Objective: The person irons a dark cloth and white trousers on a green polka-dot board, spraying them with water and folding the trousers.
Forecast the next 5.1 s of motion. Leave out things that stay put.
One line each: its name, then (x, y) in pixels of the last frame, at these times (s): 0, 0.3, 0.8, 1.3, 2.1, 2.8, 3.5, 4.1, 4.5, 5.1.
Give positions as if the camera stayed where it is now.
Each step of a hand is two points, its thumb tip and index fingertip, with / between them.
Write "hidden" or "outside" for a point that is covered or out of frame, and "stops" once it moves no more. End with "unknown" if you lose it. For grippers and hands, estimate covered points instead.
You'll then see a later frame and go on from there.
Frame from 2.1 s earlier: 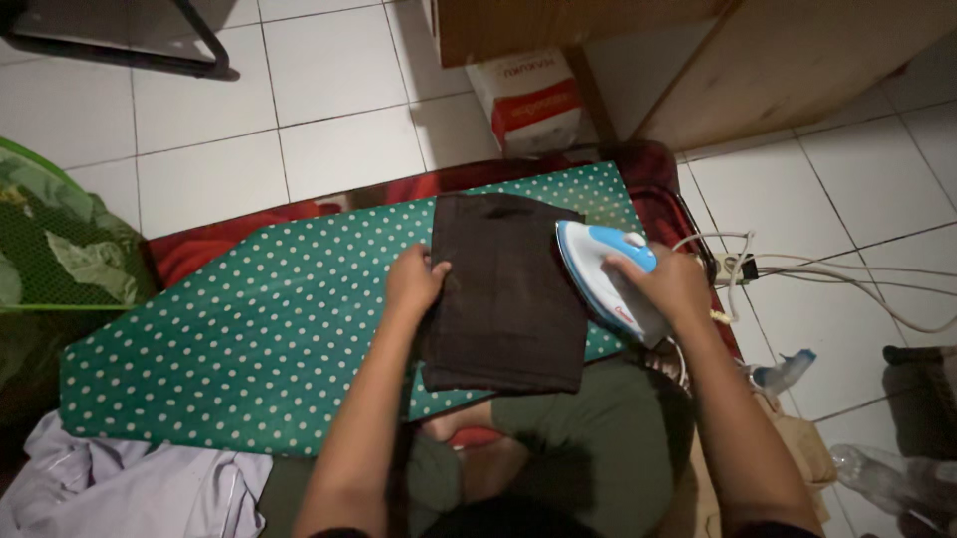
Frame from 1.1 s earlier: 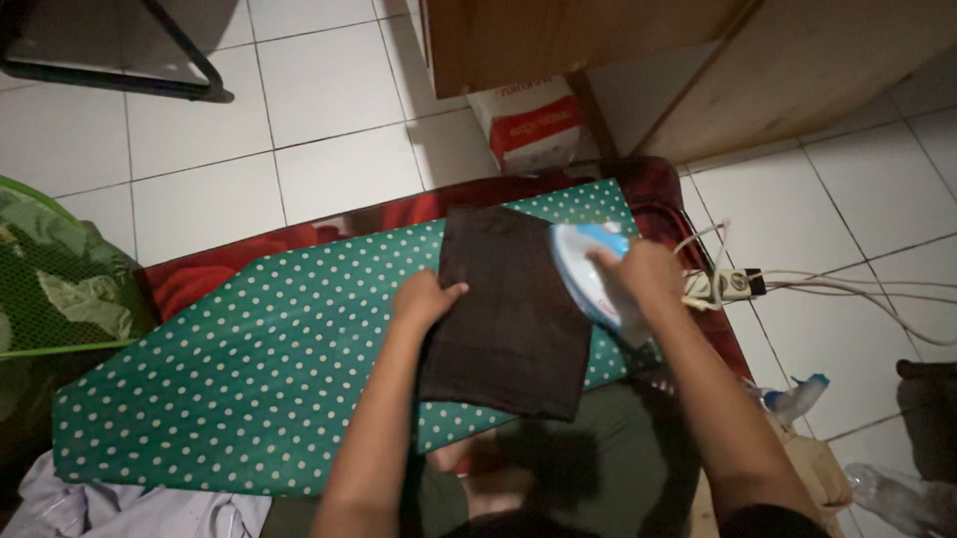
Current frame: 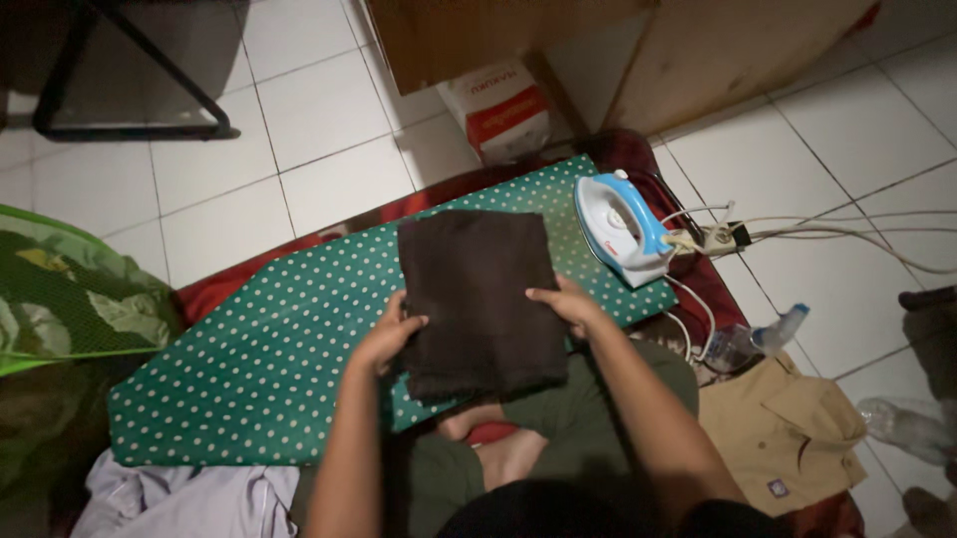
folded dark brown cloth: (478, 303) (555, 310) outside (831, 486) (723, 446) stops
white trousers: (187, 501) (187, 501) (187, 501) (187, 501) (187, 501) (187, 501) (273, 432) (361, 386) (273, 432) (313, 406)
left hand: (423, 321)/(413, 294) (461, 307)/(456, 268) (760, 403)/(785, 361) (687, 419)/(694, 392) (709, 388)/(718, 365) (369, 374)/(359, 354) (282, 510)/(207, 476) (214, 352)/(183, 334) (461, 380)/(381, 341) (342, 353)/(295, 343)
right hand: (529, 294)/(527, 277) (585, 298)/(592, 267) (874, 502)/(902, 494) (785, 506)/(819, 526) (736, 421)/(769, 413) (427, 431)/(409, 391) (423, 289)/(407, 287) (512, 241)/(519, 247) (428, 297)/(395, 287) (456, 336)/(451, 296)

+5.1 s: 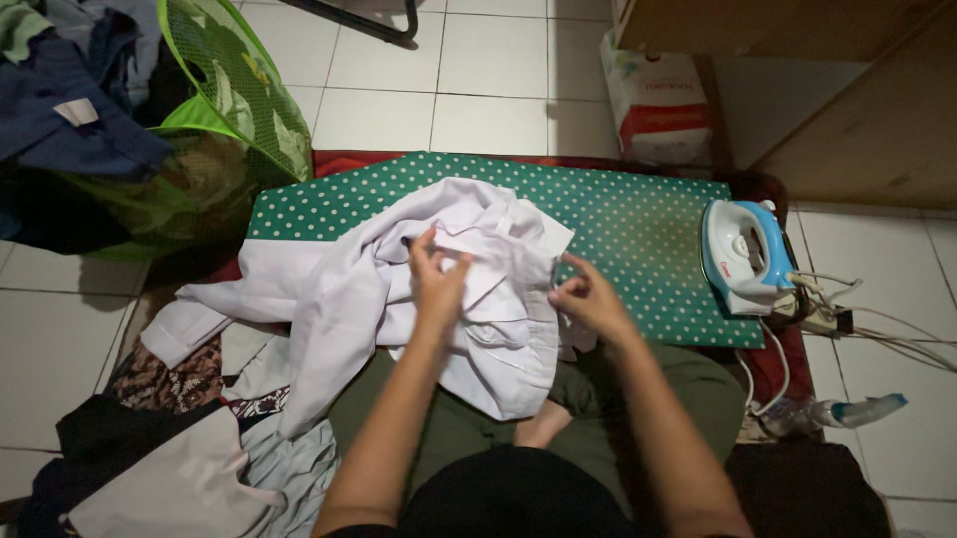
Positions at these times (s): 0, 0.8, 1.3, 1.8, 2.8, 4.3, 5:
white trousers: (426, 291) (424, 290) (414, 299) (415, 305) (429, 310) (455, 335) (498, 318)
left hand: (469, 260)/(433, 235) (517, 322)/(513, 303) (513, 322)/(509, 302) (524, 346)/(518, 312) (500, 300)/(507, 273) (548, 331)/(538, 296) (553, 283)/(545, 257)
right hand: (556, 300)/(564, 264) (566, 300)/(556, 293) (566, 303)/(554, 291) (575, 302)/(569, 280) (558, 322)/(560, 288) (564, 291)/(564, 281) (582, 292)/(590, 268)

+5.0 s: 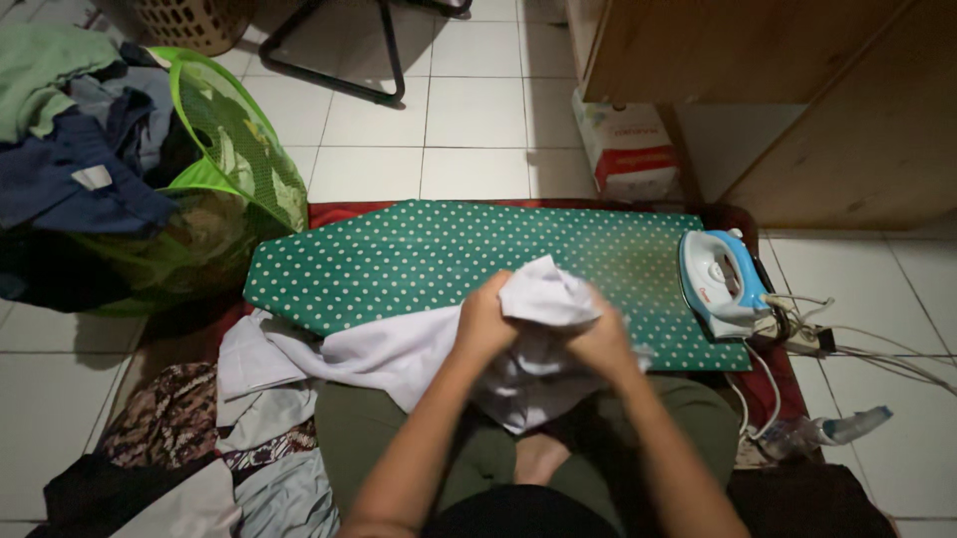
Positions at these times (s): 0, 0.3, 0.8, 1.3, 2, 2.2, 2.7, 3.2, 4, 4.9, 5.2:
white trousers: (486, 347) (482, 340) (494, 347) (492, 356) (498, 357) (488, 359) (502, 361) (503, 365) (511, 366) (487, 317) (492, 322)
left hand: (536, 309)/(526, 285) (527, 341)/(513, 301) (526, 317)/(516, 296) (545, 358)/(532, 320) (514, 333)/(499, 310) (538, 351)/(520, 327) (526, 353)/(516, 326) (519, 354)/(514, 333) (531, 363)/(534, 333) (396, 271)/(391, 266) (432, 258)/(433, 253)
right hand: (565, 316)/(571, 293) (564, 307)/(574, 290) (544, 324)/(558, 307) (543, 325)/(552, 308) (534, 335)/(541, 311) (545, 321)/(555, 315) (538, 328)/(538, 310) (544, 338)/(546, 314) (544, 323)/(550, 299) (858, 325)/(866, 325) (675, 306)/(716, 280)

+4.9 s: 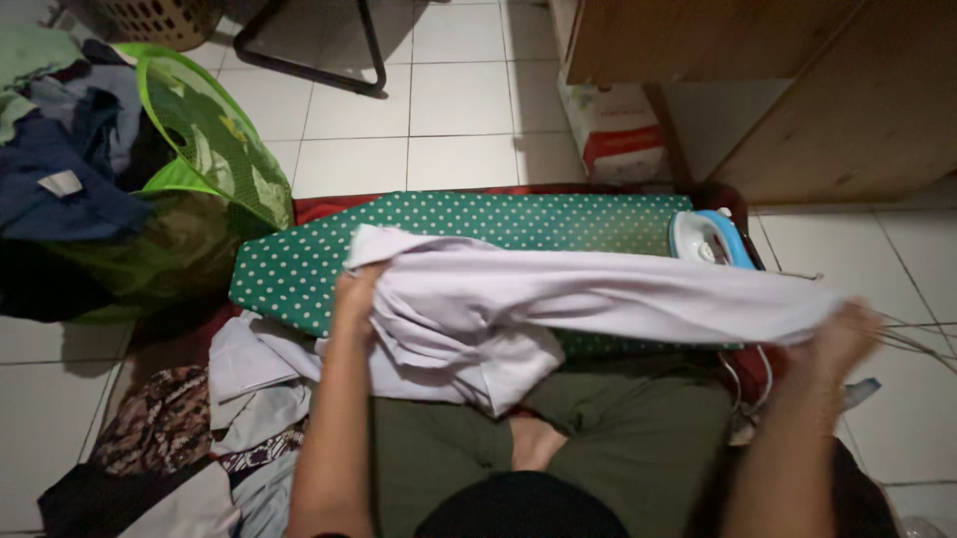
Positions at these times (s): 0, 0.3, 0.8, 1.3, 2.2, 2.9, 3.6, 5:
white trousers: (478, 306) (484, 312) (489, 313) (519, 269) (512, 292) (520, 308) (529, 310) (531, 319)
left hand: (385, 263)/(379, 258) (421, 248)/(421, 243) (441, 325)/(429, 338) (474, 276)/(480, 274) (446, 265)/(446, 240) (491, 301)/(494, 271) (487, 288)/(482, 268) (480, 304)/(475, 287)
right hand: (848, 303)/(856, 302) (667, 290)/(707, 262) (543, 270)/(533, 249) (679, 239)/(678, 217) (532, 273)/(549, 232) (554, 266)/(542, 252) (555, 299)/(550, 273) (521, 297)/(523, 274)

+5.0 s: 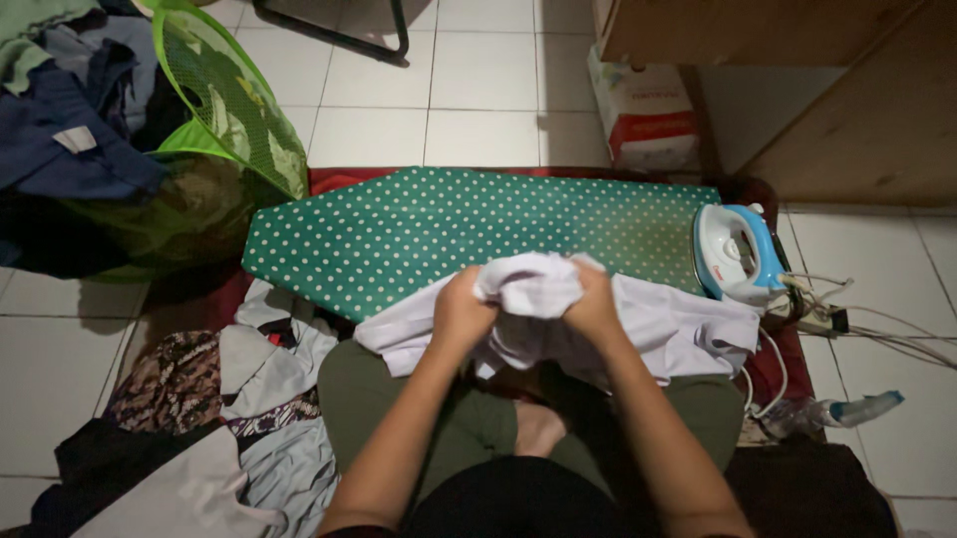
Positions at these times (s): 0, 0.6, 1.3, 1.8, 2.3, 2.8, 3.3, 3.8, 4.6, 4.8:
white trousers: (546, 314) (554, 301) (569, 308) (563, 318) (565, 315) (566, 321) (570, 320) (564, 321) (585, 294) (551, 296)
left hand: (494, 295)/(490, 277) (517, 248)/(519, 228) (516, 320)/(516, 296) (511, 316)/(507, 288) (524, 329)/(519, 298) (524, 332)/(514, 293) (517, 323)/(510, 297) (494, 301)/(500, 292) (369, 241)/(369, 229) (410, 231)/(384, 219)
right hand: (538, 291)/(541, 268) (556, 299)/(561, 255) (552, 315)/(560, 292) (542, 311)/(548, 287) (538, 302)/(552, 278) (541, 307)/(545, 287) (539, 313)/(543, 289) (545, 303)/(566, 296) (914, 300)/(932, 289) (640, 282)/(661, 255)

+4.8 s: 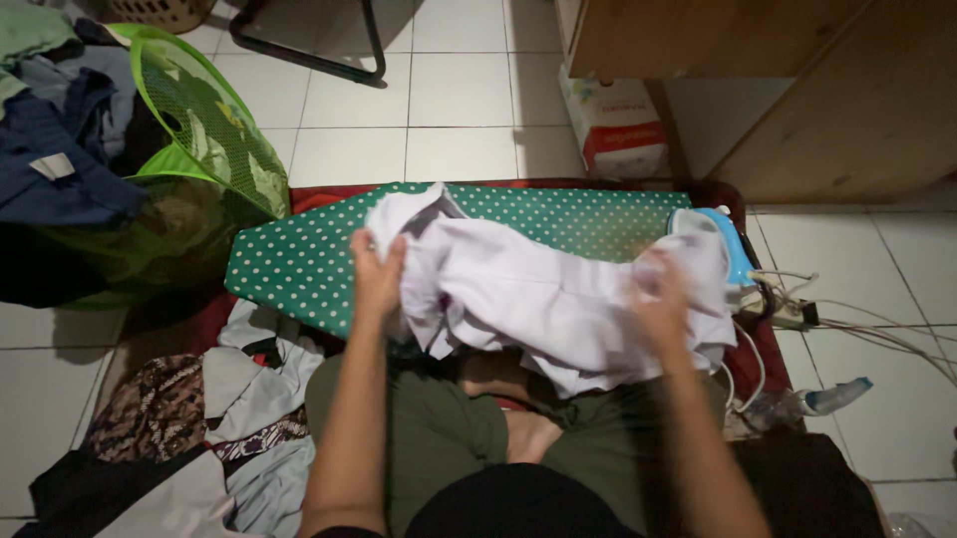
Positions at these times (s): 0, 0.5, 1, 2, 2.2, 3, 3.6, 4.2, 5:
white trousers: (538, 299) (577, 309) (519, 332) (499, 337) (509, 365) (519, 359) (447, 304) (458, 295) (473, 296)
left hand: (399, 238)/(374, 228) (432, 289)/(400, 261) (342, 256)/(344, 257) (372, 301)/(372, 302) (409, 347)/(418, 348) (495, 329)/(482, 271) (229, 201)/(189, 191) (427, 351)/(431, 297) (423, 360)/(419, 311)
right hand: (624, 283)/(643, 257) (517, 280)/(515, 274) (523, 367)/(527, 369) (548, 256)/(548, 268) (571, 330)/(569, 336) (520, 301)/(506, 273) (680, 223)/(681, 226) (542, 281)/(532, 261) (606, 301)/(629, 285)

